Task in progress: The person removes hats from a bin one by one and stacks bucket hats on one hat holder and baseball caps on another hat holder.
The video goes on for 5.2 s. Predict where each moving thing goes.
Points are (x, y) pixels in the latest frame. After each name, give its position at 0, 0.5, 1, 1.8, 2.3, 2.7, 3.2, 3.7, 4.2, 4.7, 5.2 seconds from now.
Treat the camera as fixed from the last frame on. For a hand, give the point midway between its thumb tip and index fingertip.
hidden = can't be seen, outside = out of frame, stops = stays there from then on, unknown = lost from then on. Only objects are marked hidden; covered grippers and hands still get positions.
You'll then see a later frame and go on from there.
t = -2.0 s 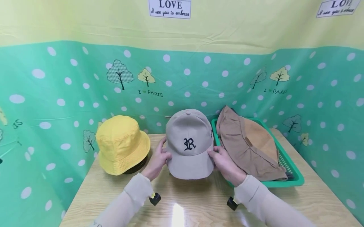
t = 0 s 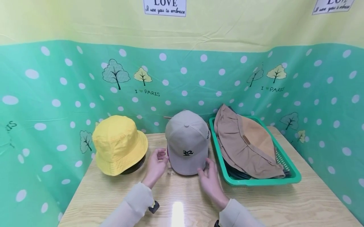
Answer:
tan bucket hat with woven crown: (248, 143) (248, 143) (248, 143) (247, 141) (246, 140) (246, 138) (246, 137) (244, 135) (240, 141) (239, 140) (237, 143)
left hand: (164, 155) (172, 158) (188, 159) (218, 170) (222, 170) (223, 171) (224, 171) (221, 154) (221, 154) (221, 156) (219, 158)
right hand: (202, 164) (205, 167) (228, 154) (228, 154) (228, 160) (228, 158) (231, 152) (238, 154) (233, 164) (232, 160) (243, 147)

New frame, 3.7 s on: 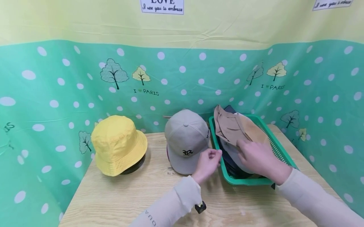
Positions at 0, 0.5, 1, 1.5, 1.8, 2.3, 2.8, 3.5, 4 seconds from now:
tan bucket hat with woven crown: (244, 134) (240, 140) (239, 139) (236, 142) (240, 141) (240, 130) (235, 119) (240, 121) (246, 135)
left hand: (220, 154) (221, 153) (221, 155) (219, 157) (219, 159) (217, 150) (215, 148) (213, 144) (215, 149)
right hand: (238, 153) (233, 163) (232, 159) (243, 146) (259, 131) (272, 122) (279, 120) (281, 126) (287, 127)

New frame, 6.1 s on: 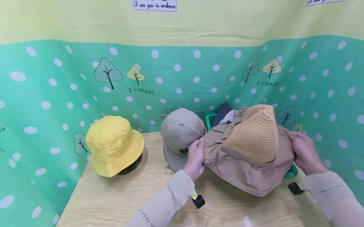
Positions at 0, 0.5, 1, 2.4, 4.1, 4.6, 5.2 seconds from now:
tan bucket hat with woven crown: (250, 148) (240, 144) (219, 142) (150, 142) (112, 138) (110, 137) (114, 148)
left hand: (203, 141) (193, 138) (172, 136) (101, 136) unknown
right hand: (287, 133) (273, 127) unknown

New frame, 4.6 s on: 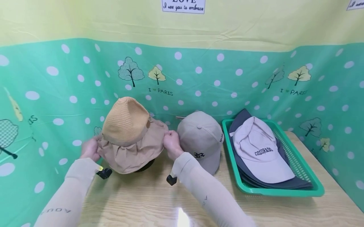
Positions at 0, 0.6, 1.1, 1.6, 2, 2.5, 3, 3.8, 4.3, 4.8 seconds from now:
tan bucket hat with woven crown: (130, 134) (132, 146) (132, 148) stops
right hand: (162, 134) (162, 151) (161, 152) (162, 156) (165, 166) (180, 172) (199, 170) (235, 154) (251, 140) (255, 143)

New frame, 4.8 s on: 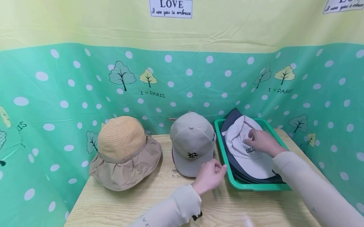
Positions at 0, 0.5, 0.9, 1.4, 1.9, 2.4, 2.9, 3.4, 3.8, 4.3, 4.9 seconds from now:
white Colorado baseball cap: (249, 147) (249, 146) (249, 147) (252, 143) (250, 137) (243, 148) (244, 150) (243, 149) (236, 134) (200, 124) (191, 132)
left hand: (223, 169) (228, 171) (228, 171) (228, 171) (226, 166) (233, 162) (231, 156) (227, 150) (214, 136) (179, 127) (170, 137)
right hand: (246, 141) (248, 146) (249, 145) (256, 140) (261, 132) (253, 142) (260, 141) (266, 153) (254, 139) (218, 128) (205, 138)

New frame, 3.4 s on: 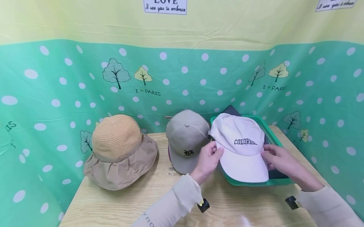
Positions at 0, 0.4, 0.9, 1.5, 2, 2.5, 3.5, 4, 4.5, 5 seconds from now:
white Colorado baseball cap: (239, 146) (231, 131) (196, 122) (187, 130) (187, 137) (187, 140) stops
left hand: (223, 148) (210, 133) (175, 125) (166, 135) (168, 144) (166, 145) (168, 154) (171, 158) (183, 160) (202, 163)
right hand: (261, 149) (249, 136) (214, 126) (202, 136) (204, 144) (200, 146) (202, 160) (197, 179) (210, 182) (227, 160)

